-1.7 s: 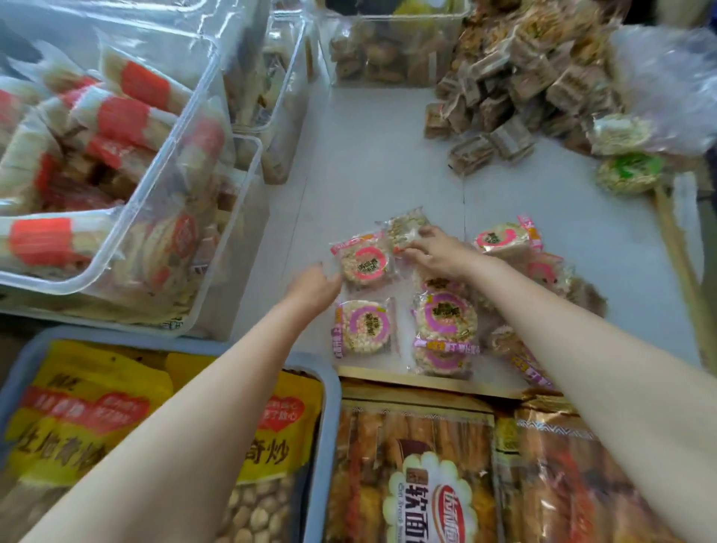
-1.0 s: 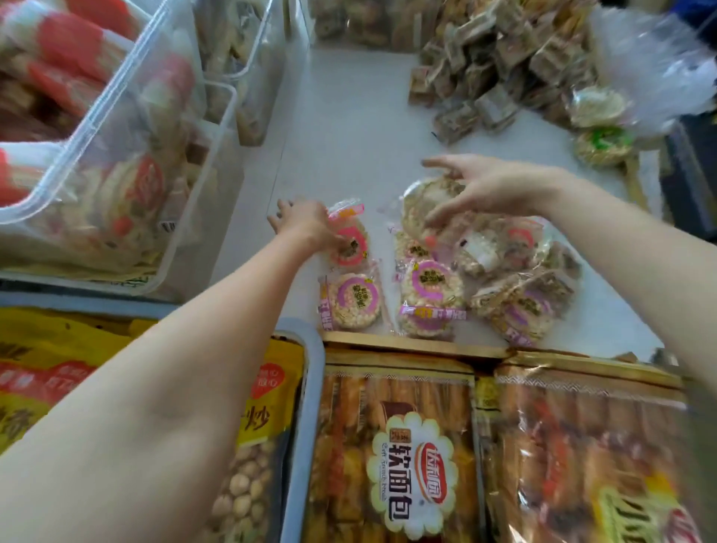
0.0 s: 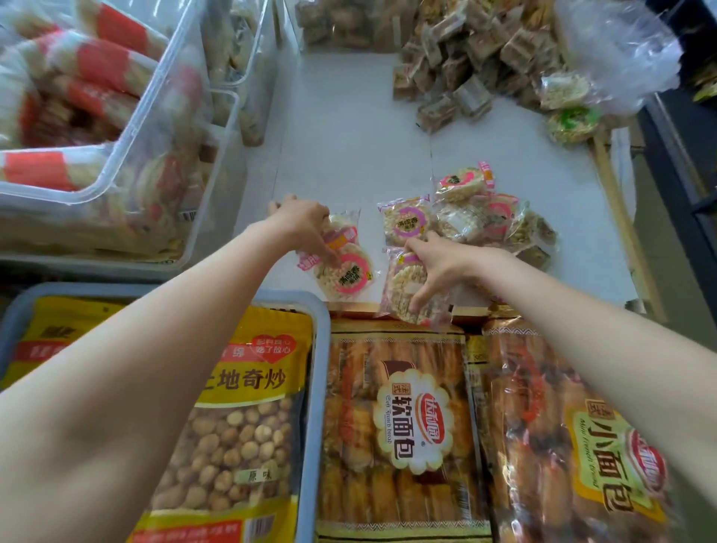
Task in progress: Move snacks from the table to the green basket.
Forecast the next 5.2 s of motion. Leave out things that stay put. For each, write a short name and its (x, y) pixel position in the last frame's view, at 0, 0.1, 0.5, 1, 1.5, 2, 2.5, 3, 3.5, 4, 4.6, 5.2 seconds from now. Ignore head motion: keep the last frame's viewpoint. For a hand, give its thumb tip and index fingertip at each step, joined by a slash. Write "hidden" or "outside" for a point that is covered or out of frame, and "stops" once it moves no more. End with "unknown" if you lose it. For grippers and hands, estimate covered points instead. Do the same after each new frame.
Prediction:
bunch of round rice cakes, pink label in front: (339, 257) (338, 251) (346, 203) (518, 277) (521, 287) (534, 291) (547, 269) outside hidden hidden outside outside
bunch of round rice cakes, purple wrappers: (412, 288) (408, 285) (444, 230) (562, 245) (562, 253) (578, 261) (629, 228) outside hidden hidden outside outside
left hand: (345, 259)/(322, 228) (340, 250)/(318, 220) (344, 201)/(317, 182) (518, 269)/(495, 254) (522, 286)/(472, 236) (535, 285)/(485, 210) (533, 272)/(483, 199) outside unknown
right hand: (406, 312)/(398, 239) (402, 311)/(394, 235) (429, 252)/(455, 177) (567, 264)/(545, 209) (543, 264)/(505, 208) (555, 283)/(531, 215) (580, 255)/(585, 184) outside unknown

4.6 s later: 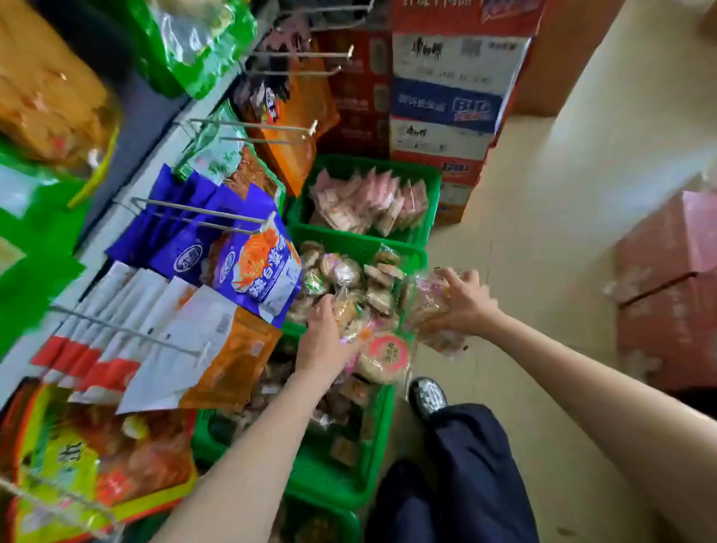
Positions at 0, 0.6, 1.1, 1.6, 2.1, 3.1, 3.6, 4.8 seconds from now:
bunch of round rice cakes, pink label in front: (367, 339) (347, 314) (342, 280) (342, 280) (342, 280) (342, 280) (342, 280) hidden
bunch of round rice cakes, purple wrappers: (434, 310) (381, 281) (391, 254) hidden hidden hidden hidden hidden
left hand: (365, 333)/(325, 293) (354, 328)/(347, 300) (388, 281)/(390, 253) unknown
right hand: (419, 324)/(436, 269) (378, 298)/(374, 270) (481, 290)/(499, 264) unknown

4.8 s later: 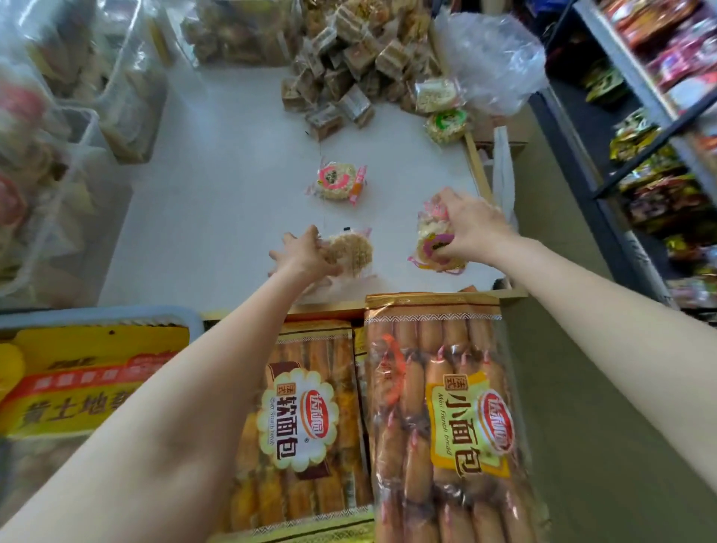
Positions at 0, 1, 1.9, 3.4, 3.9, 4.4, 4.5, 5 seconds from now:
small bunch of purple-label rice cakes: (334, 257) (371, 235) (363, 250) (375, 291) (349, 245) (338, 217) (336, 217) (347, 220)
bunch of purple, pink and green-label rice cakes: (437, 237) (496, 196) (431, 136) (476, 237) (438, 200) (394, 167) stops
pink-label round rice cake: (338, 181) (338, 181) (338, 181) (338, 181) (338, 181) (331, 162) (331, 162) hidden
left hand: (342, 266)/(318, 248) (375, 217)/(395, 179) (390, 237)/(366, 188) (396, 290)/(380, 248) (380, 233)/(345, 217) (366, 197)/(332, 147) (364, 196)/(328, 145) (375, 195)/(339, 169)
right hand: (430, 256)/(436, 203) (498, 212)/(491, 173) (426, 133)/(417, 116) (492, 246)/(423, 228) (454, 219)/(416, 178) (406, 185)/(372, 142) (404, 187)/(368, 145) (402, 192)/(372, 151)

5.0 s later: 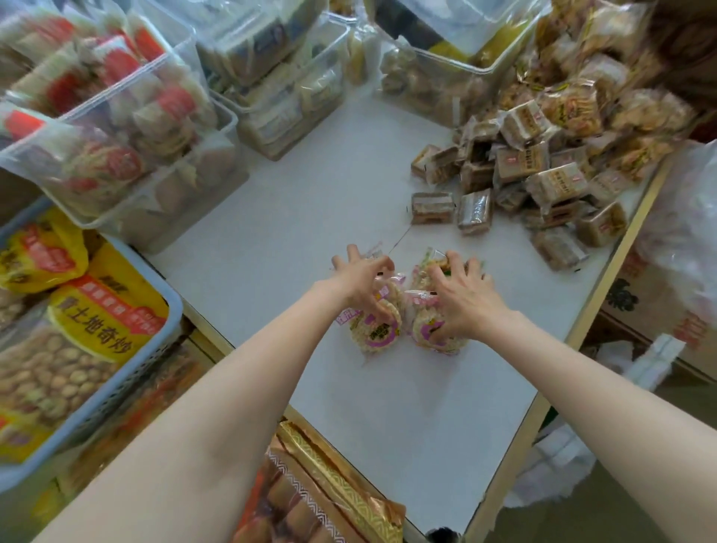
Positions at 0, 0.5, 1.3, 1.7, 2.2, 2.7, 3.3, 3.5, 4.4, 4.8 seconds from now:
small bunch of purple-label rice cakes: (375, 313) (319, 328) outside outside outside outside outside outside outside hidden
bunch of purple, pink and green-label rice cakes: (437, 306) (408, 330) outside outside outside outside outside outside outside hidden
left hand: (394, 320)/(390, 268) (349, 338)/(312, 279) outside outside outside outside outside outside outside outside
right hand: (427, 338)/(433, 273) (374, 364)/(421, 283) outside outside outside outside outside outside outside outside

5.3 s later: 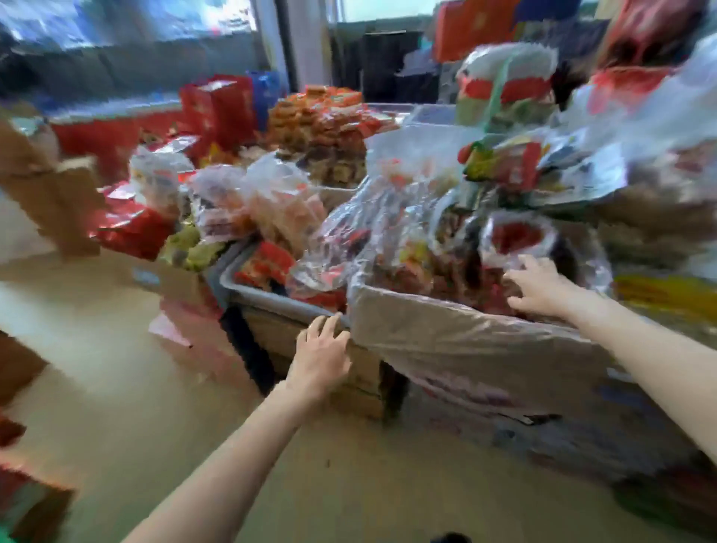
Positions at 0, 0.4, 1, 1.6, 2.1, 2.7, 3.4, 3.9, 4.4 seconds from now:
left hand: (343, 351)/(350, 329) outside outside outside outside outside outside outside outside
right hand: (505, 299)/(503, 280) outside outside outside outside outside outside outside outside

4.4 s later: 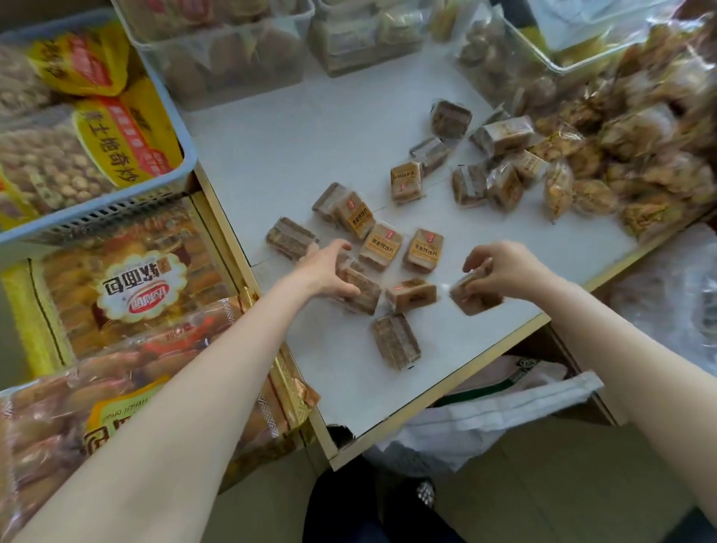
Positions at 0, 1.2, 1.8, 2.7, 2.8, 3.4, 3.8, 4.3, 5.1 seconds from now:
bunch of brown wrapped snack blocks: (353, 286) (315, 281) (311, 272) (324, 294) (323, 299) (293, 256) (302, 269) (212, 223) outside
bunch of brown wrapped snack blocks: (475, 291) (422, 313) (398, 282) (397, 237) (398, 237) (350, 354) (346, 335) (314, 250) outside
left hand: (362, 293)/(346, 243) (321, 313)/(336, 217) (317, 291)/(321, 248) (329, 314)/(321, 248) (327, 319)/(320, 253) (298, 288)/(267, 218) (304, 305)/(280, 228) (218, 255)/(171, 171) outside
right hand: (461, 287)/(463, 267) (416, 328)/(410, 273) (387, 302)/(418, 270) (371, 241)/(411, 209) (373, 238)/(415, 207) (332, 377)/(389, 316) (330, 357)/(382, 297) (304, 290)/(348, 220) outside

